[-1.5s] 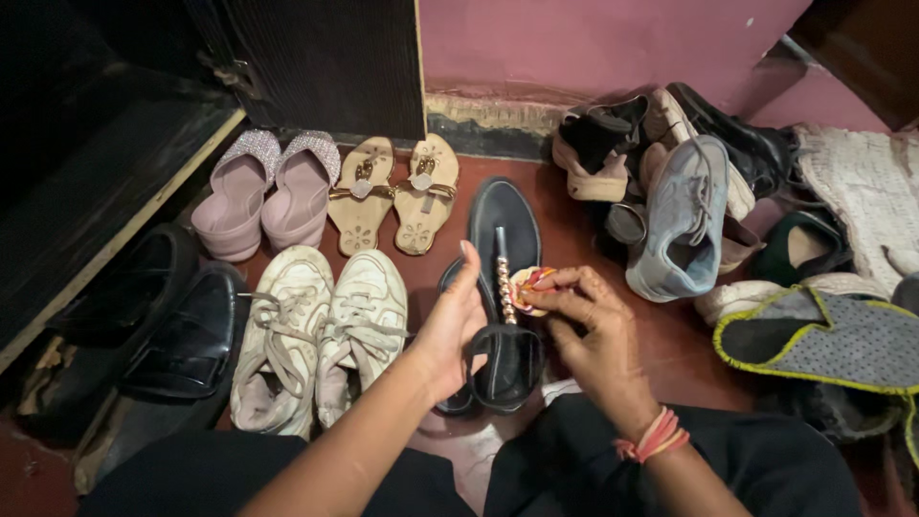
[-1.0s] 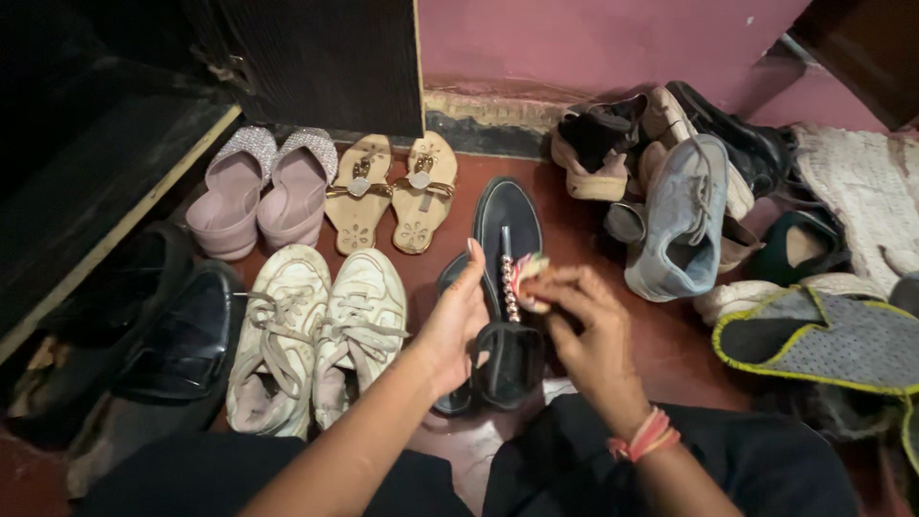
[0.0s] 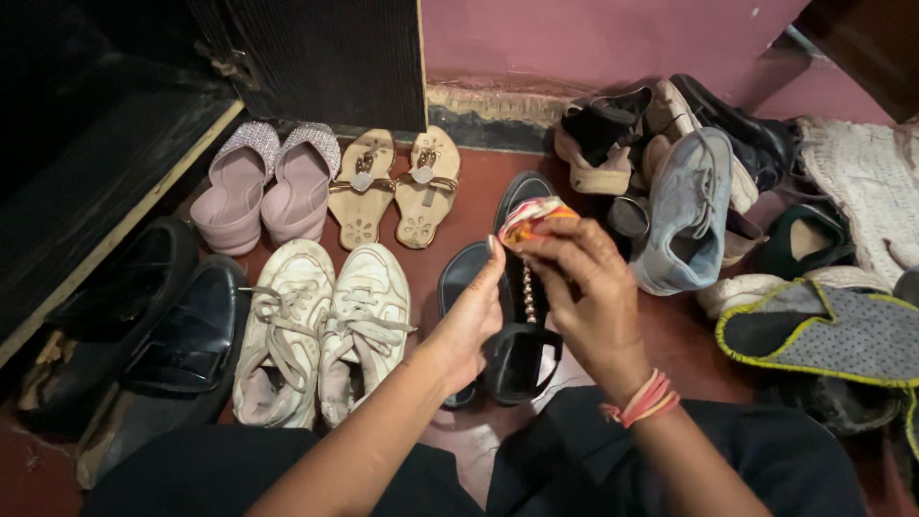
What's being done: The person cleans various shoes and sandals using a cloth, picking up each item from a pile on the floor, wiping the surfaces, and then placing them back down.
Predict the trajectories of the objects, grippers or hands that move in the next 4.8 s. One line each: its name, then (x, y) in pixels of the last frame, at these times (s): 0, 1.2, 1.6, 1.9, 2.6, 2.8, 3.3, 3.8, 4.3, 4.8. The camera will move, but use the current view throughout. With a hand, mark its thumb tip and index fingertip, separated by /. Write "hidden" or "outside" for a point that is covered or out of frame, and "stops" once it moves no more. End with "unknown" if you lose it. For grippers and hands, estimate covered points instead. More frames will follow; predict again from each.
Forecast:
black beaded T-strap sandal: (523, 292) (496, 264) (492, 262) (474, 257) (471, 249) (496, 270) (516, 286) (523, 298) (522, 310) (519, 311)
red floral cloth: (533, 221) (545, 274) (533, 271) (548, 310) (569, 349) (579, 318) (568, 271) (585, 285) (561, 240) (552, 243)
left hand: (491, 243)/(536, 270) (445, 233)/(524, 248) (437, 228)/(533, 254) (426, 229)/(515, 251) (415, 211)/(505, 241) (448, 221)/(511, 254) (478, 229)/(545, 281) (488, 245)/(544, 301) (490, 248)/(536, 278) (493, 250)/(553, 304)
right hand: (544, 263)/(537, 244) (551, 298)/(541, 273) (530, 314)/(518, 290) (525, 357)/(484, 330) (564, 316)/(551, 292) (585, 288)/(583, 255) (581, 271)/(577, 247) (598, 240)/(592, 212) (559, 275)/(536, 244) (555, 255)/(541, 229)

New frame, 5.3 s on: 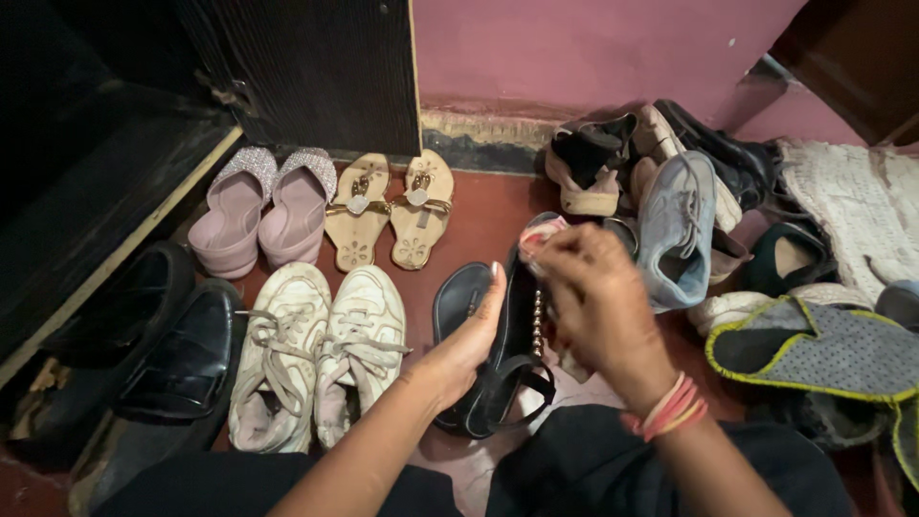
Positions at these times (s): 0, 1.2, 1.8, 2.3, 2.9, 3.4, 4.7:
black beaded T-strap sandal: (517, 327) (523, 335) (526, 324) (536, 320) (514, 309) (487, 292) (538, 341)
red floral cloth: (546, 251) (550, 247) (571, 310) (627, 302) (566, 312) (564, 352) (613, 349)
left hand: (493, 274)/(542, 322) (505, 276)/(511, 285) (497, 260)/(523, 294) (501, 254)/(560, 308) (463, 250)/(524, 295) (430, 235)/(516, 267) (465, 355)/(469, 314)
right hand: (552, 264)/(541, 248) (542, 279)/(525, 247) (584, 263)/(588, 243) (664, 236)/(672, 211) (567, 294)/(556, 276) (565, 334)/(555, 315) (560, 356)/(567, 328)

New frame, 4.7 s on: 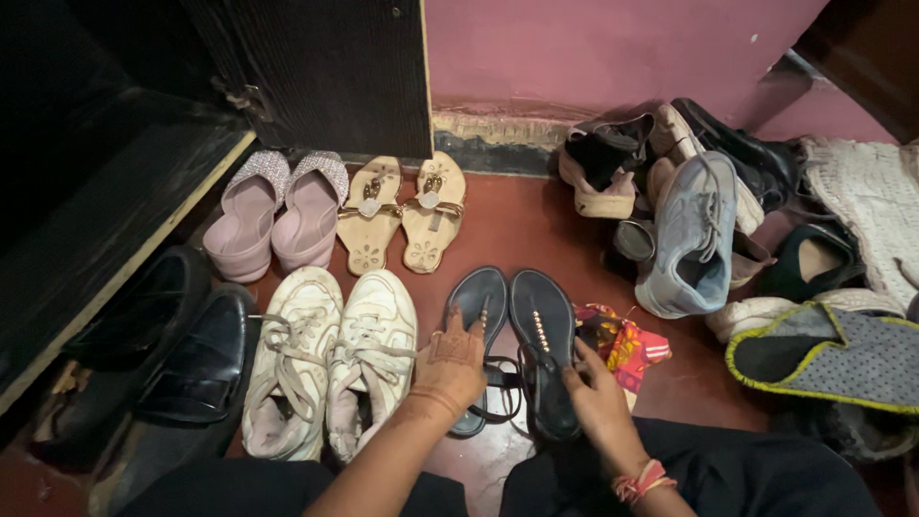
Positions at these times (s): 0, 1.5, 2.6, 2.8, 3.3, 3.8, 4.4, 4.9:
black beaded T-strap sandal: (546, 352) (523, 340) stops
black beaded T-strap sandal: (472, 349) (445, 331) stops
light blue sneaker: (691, 236) (691, 236) (791, 223) (893, 218) outside outside outside outside
left hand: (472, 367)/(476, 324) (525, 356)/(532, 313) (762, 260)/(748, 214) (844, 260)/(838, 207) outside outside (754, 298)/(765, 262) (669, 248)/(678, 186)
right hand: (569, 369)/(575, 339) (687, 316)/(679, 290) (747, 316)/(752, 274) (801, 308)/(822, 272) outside outside (815, 290)/(844, 257) (711, 275)/(742, 237)

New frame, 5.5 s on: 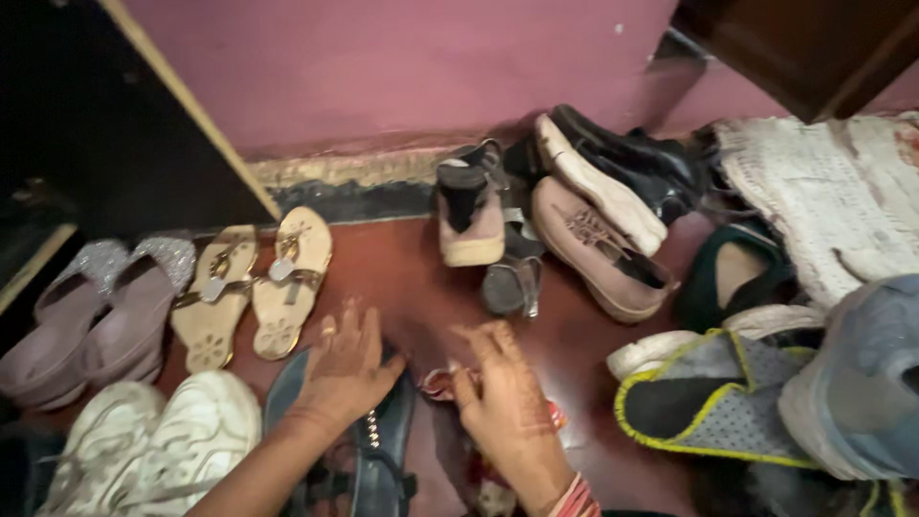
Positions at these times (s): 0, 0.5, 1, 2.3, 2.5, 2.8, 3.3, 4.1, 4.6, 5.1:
black beaded T-strap sandal: (383, 438) (383, 440) (397, 410) (404, 256) (396, 233) (386, 214) (376, 206) (397, 210) stops
black beaded T-strap sandal: (297, 431) (308, 450) (322, 424) (351, 270) (347, 247) (338, 230) (325, 220) (339, 222) stops
beige sandal with gold straps: (290, 281) (290, 281) (290, 281) (290, 281) (290, 281) (286, 225) (275, 219) (301, 203) stops
beige sandal with gold straps: (214, 297) (214, 297) (214, 297) (214, 297) (214, 297) (244, 275) (231, 264) (249, 253) stops
left hand: (401, 361)/(372, 303) (308, 485)/(311, 397) (330, 425)/(335, 364) (355, 354)/(361, 289) (360, 321)/(361, 262) (356, 301)/(355, 244) (334, 284)/(297, 230) (337, 273)/(316, 242) (329, 273)/(319, 247) (329, 278)/(321, 247)
right hand: (457, 367)/(457, 329) (371, 498)/(368, 394) (420, 426)/(385, 370) (405, 331)/(388, 284) (400, 300)/(385, 258) (386, 278)/(375, 240) (378, 271)/(368, 226) (343, 296)/(343, 254) (339, 287)/(340, 246) (344, 280)/(344, 242)

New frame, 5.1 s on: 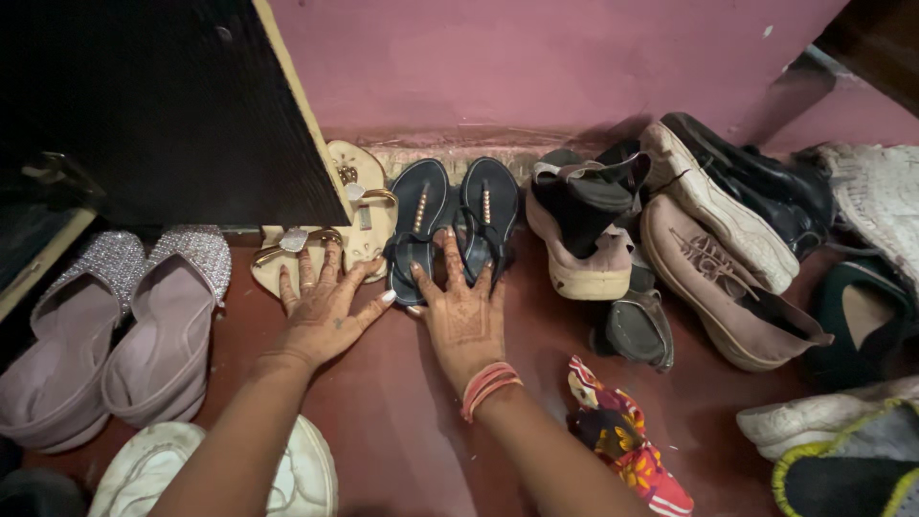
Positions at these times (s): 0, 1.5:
black beaded T-strap sandal: (487, 225) (496, 242)
beige sandal with gold straps: (293, 258) (293, 293)
left hand: (391, 301)/(379, 262) (482, 382)/(491, 327)
right hand: (416, 309)/(417, 261) (604, 313)/(606, 277)

